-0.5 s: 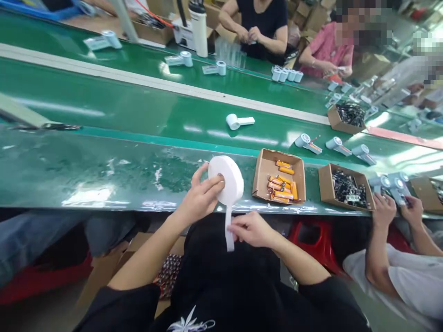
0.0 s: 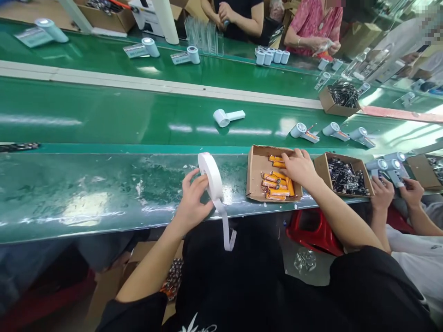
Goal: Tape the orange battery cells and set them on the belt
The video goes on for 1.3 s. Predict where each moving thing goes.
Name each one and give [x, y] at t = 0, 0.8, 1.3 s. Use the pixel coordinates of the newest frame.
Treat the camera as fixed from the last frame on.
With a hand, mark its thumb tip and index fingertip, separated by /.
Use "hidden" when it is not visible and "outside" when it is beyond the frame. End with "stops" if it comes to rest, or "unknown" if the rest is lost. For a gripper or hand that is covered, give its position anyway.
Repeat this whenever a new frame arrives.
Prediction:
white tape roll: [210, 178] [224, 184] [237, 172]
orange battery cell: hidden [250, 182] [262, 178]
left hand: [216, 194]/[216, 182] [207, 198]/[225, 187] [219, 195]/[233, 186]
right hand: [284, 166]/[282, 156] [245, 192]/[248, 181] [251, 187]/[259, 187]

